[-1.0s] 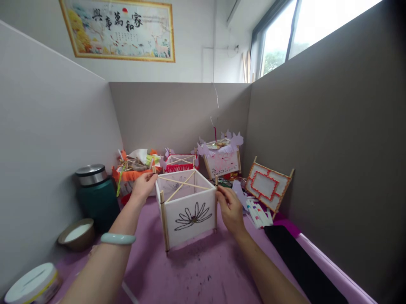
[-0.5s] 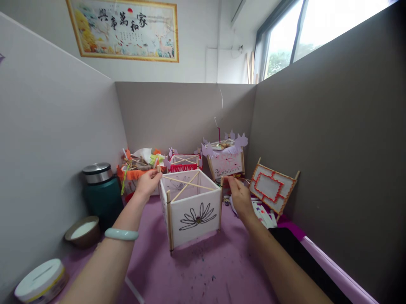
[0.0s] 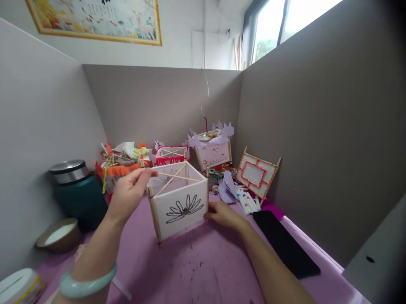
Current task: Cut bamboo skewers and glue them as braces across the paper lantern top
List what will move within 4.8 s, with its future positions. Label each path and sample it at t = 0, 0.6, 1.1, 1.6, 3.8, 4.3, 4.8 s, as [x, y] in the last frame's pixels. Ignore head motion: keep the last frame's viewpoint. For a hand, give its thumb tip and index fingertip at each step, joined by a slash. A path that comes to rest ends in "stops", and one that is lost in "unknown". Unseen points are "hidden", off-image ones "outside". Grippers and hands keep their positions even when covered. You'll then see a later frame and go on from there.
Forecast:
white paper lantern with flower drawings and bamboo frame: [179, 201] [171, 203] [171, 201] [172, 197] [169, 206] [167, 206] [166, 206]
left hand: [151, 171]/[156, 174] [142, 196]/[142, 186] [145, 224]/[147, 224] [149, 229]/[149, 229] [132, 210]/[145, 204] [126, 202]/[124, 190] [109, 178]/[133, 175]
right hand: [206, 217]/[205, 216] [201, 229]/[200, 226] [203, 225]/[201, 226] [201, 225]/[200, 224] [195, 217]/[197, 219] [203, 198]/[196, 195] [178, 167]/[173, 162]

